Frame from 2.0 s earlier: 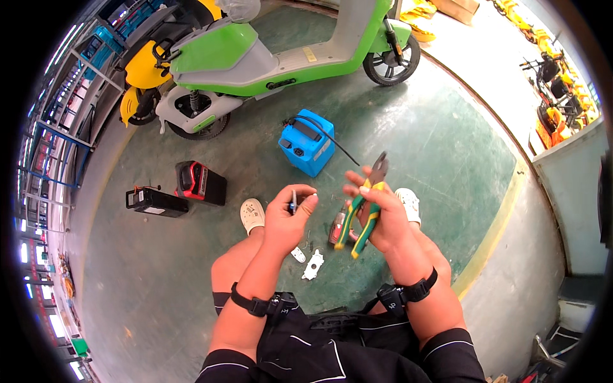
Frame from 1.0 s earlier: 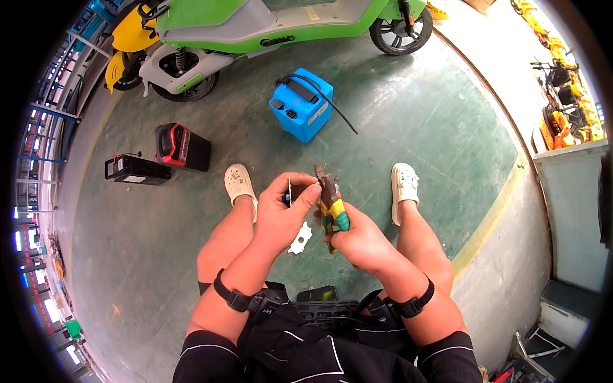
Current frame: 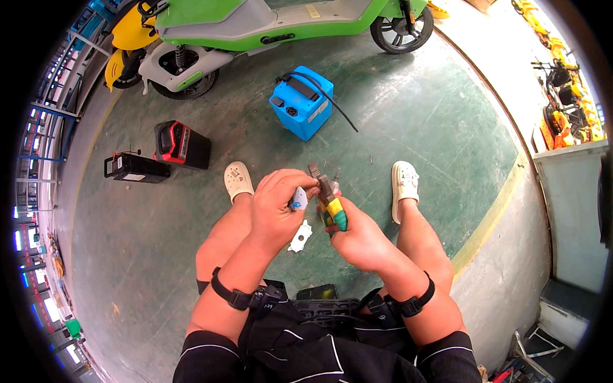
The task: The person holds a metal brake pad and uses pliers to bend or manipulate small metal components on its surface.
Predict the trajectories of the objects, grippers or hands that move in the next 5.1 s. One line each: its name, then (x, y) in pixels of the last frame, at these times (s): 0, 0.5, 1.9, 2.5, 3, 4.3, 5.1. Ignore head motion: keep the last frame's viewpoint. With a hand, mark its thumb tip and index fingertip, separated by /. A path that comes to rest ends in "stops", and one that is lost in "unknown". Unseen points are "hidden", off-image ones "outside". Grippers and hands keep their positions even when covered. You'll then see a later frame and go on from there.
green and yellow pliers: (331, 203) (330, 203) (333, 205) (331, 216) (330, 221) (326, 219) (324, 222)
white oblong plate with small components: (299, 199) (297, 198) (294, 197) (290, 203) (287, 203) (283, 192) (284, 193)
left hand: (313, 189)/(310, 181) (311, 188)/(309, 181) (311, 195)/(309, 182) (306, 211)/(313, 185) (308, 216)/(312, 184) (311, 208)/(310, 163) (307, 207)/(307, 163)
right hand: (340, 234)/(323, 207) (339, 234)/(326, 206) (346, 233)/(331, 206) (350, 240)/(329, 215) (352, 246)/(329, 225) (342, 253)/(310, 229) (339, 258)/(308, 228)

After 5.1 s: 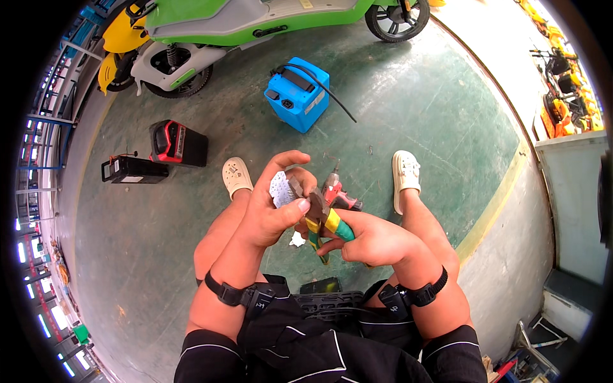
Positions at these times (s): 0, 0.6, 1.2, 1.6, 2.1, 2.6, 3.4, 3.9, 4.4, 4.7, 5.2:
green and yellow pliers: (324, 217) (323, 217) (320, 217) (318, 216) (325, 203) (325, 194) (321, 191) (316, 203) (347, 155) (371, 174) (371, 186)
white oblong plate with small components: (281, 190) (280, 189) (278, 187) (276, 187) (282, 186) (303, 190) (300, 185) (296, 180) (269, 152) (269, 157) (268, 166)
left hand: (305, 204)/(304, 157) (306, 204)/(304, 157) (306, 200)/(303, 158) (304, 199)/(302, 162) (314, 195)/(312, 162) (333, 202)/(323, 171) (328, 196)/(318, 167) (321, 186)/(312, 176) (283, 151)/(276, 137) (280, 157)/(280, 140) (276, 166)/(282, 149)
right hand: (341, 255)/(307, 225) (338, 254)/(304, 226) (328, 250)/(302, 226) (326, 245)/(302, 226) (323, 237)/(306, 205) (311, 221)/(306, 199) (309, 213)/(302, 197) (311, 227)/(295, 208) (335, 184)/(347, 181) (370, 194)/(383, 191) (369, 198)/(381, 199)

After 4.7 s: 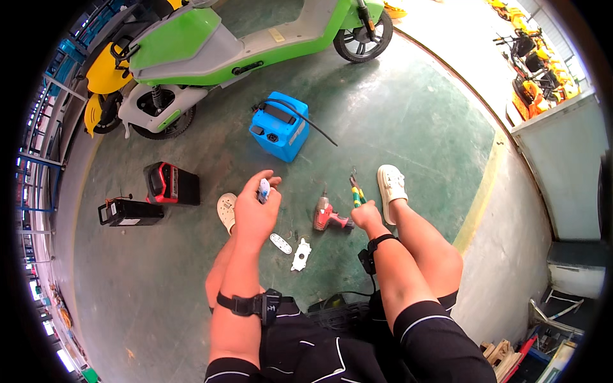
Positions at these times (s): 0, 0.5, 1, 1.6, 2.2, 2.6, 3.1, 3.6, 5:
green and yellow pliers: (356, 192) (358, 204) (357, 203) (344, 183) (321, 204) (317, 214) (316, 216) (315, 217) (310, 206)
white oblong plate with small components: (263, 191) (264, 199) (266, 193) (276, 180) (262, 187) (258, 195) (261, 191) (260, 192) (262, 200)
small metal ring: hidden hidden hidden hidden (306, 179) (300, 192) (297, 191) (295, 192) (286, 184)
left hand: (273, 190)/(271, 174) (271, 198)/(274, 182) (273, 192)/(277, 175) (281, 180)/(284, 169) (280, 179)/(285, 165) (285, 193)/(282, 173) (289, 191)/(282, 175) (288, 191)/(282, 174) (285, 191)/(275, 178)
right hand: (359, 211)/(371, 206) (358, 215)/(370, 215) (358, 214)/(365, 215) (342, 201)/(341, 200) (332, 254)/(313, 239) (331, 259)/(308, 246) (331, 260)/(306, 244) (331, 260)/(302, 238) (305, 242)/(306, 231)

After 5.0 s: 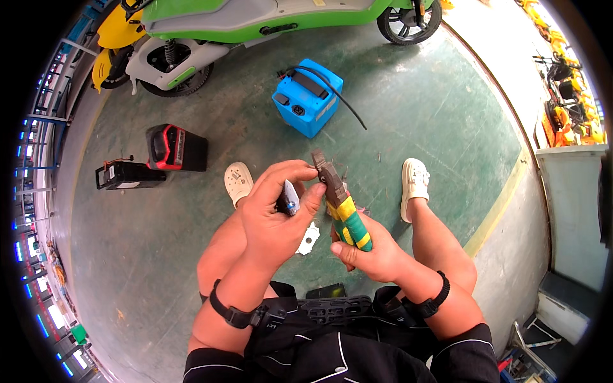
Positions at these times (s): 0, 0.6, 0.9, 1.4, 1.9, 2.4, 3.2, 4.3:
green and yellow pliers: (344, 207) (345, 204) (348, 206) (350, 209) (350, 217) (348, 231) (386, 183) (392, 165)
white oblong plate with small components: (291, 197) (303, 200) (301, 200) (304, 204) (294, 196) (291, 199) (299, 193) (313, 213)
small metal ring: (322, 179) (330, 179) (330, 184) (330, 191) (330, 198) (327, 206) (335, 195) (352, 210)
left hand: (321, 189)/(312, 173) (329, 191)/(320, 175) (328, 195)/(319, 182) (328, 198)/(321, 186) (335, 211)/(319, 153) (326, 221)/(322, 163) (331, 202)/(328, 190) (348, 217)/(343, 200)
right hand: (332, 250)/(334, 235) (339, 244)/(333, 225) (348, 243)/(340, 226) (361, 251)/(342, 230) (367, 258)/(339, 233) (374, 275)/(334, 241) (359, 236)/(356, 187) (361, 207)/(363, 163)

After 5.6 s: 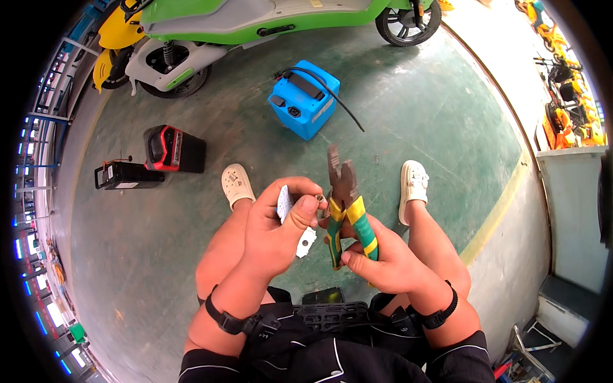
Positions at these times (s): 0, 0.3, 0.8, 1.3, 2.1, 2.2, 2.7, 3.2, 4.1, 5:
green and yellow pliers: (348, 209) (340, 212) (338, 212) (344, 203) (425, 162) (426, 165) (418, 175) (414, 173) (396, 172) (385, 178)
white oblong plate with small components: (284, 204) (285, 196) (288, 192) (289, 203) (288, 191) (291, 189) (313, 341) (309, 274) (306, 206) (304, 199)
left hand: (312, 200)/(317, 192) (311, 190)/(314, 183) (315, 184)/(315, 183) (301, 177)/(314, 171) (301, 165)/(305, 171) (307, 168)/(311, 168) (364, 352)/(378, 331) outside (308, 169)/(320, 184) (277, 151)/(326, 168)
right hand: (345, 258)/(335, 219) (344, 260)/(332, 217) (343, 259)/(333, 209) (344, 255)/(339, 210) (414, 192)/(408, 156) (416, 189)/(408, 157) (414, 194)/(403, 165) (411, 188)/(400, 168) (388, 191)/(380, 175) (376, 201)/(368, 176)

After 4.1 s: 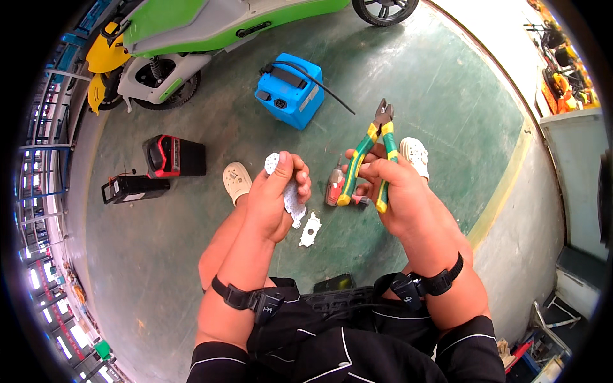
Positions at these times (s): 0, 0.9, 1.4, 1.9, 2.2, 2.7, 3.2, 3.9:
green and yellow pliers: (376, 146) (365, 152) (361, 152) (358, 156) (347, 164) (326, 180) (316, 186) (308, 187)
white oblong plate with small components: (287, 190) (287, 184) (296, 175) (308, 169) (297, 163) (281, 156) (273, 161) (265, 163)
left hand: (284, 153)/(299, 166) (255, 141)/(305, 150) (280, 144)/(298, 149) (283, 150)/(302, 138) (275, 145)/(296, 131) (252, 142)/(274, 127) (246, 142)/(275, 127) (239, 144)/(271, 129)
right hand: (369, 164)/(362, 151) (356, 176)/(349, 154) (353, 177)/(346, 158) (352, 186)/(345, 163) (343, 203)/(337, 173) (339, 223)/(334, 178) (344, 219)/(330, 166) (343, 207)/(326, 165)

